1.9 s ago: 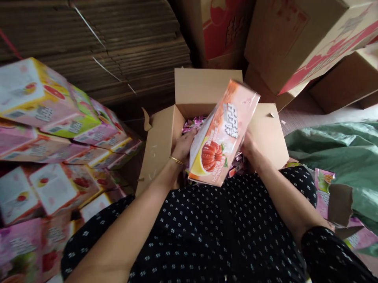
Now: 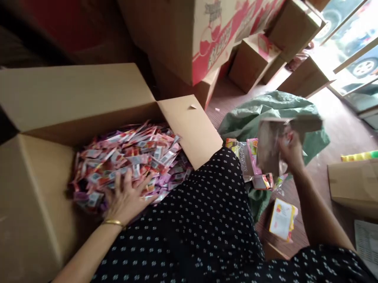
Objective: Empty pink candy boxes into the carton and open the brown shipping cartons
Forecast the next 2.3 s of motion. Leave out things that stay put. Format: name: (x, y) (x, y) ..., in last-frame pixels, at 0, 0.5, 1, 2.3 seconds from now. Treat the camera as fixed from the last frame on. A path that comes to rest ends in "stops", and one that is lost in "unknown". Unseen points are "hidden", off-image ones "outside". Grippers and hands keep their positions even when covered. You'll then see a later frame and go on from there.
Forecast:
orange-pink candy box: (278, 144) (267, 159) (252, 183) hidden

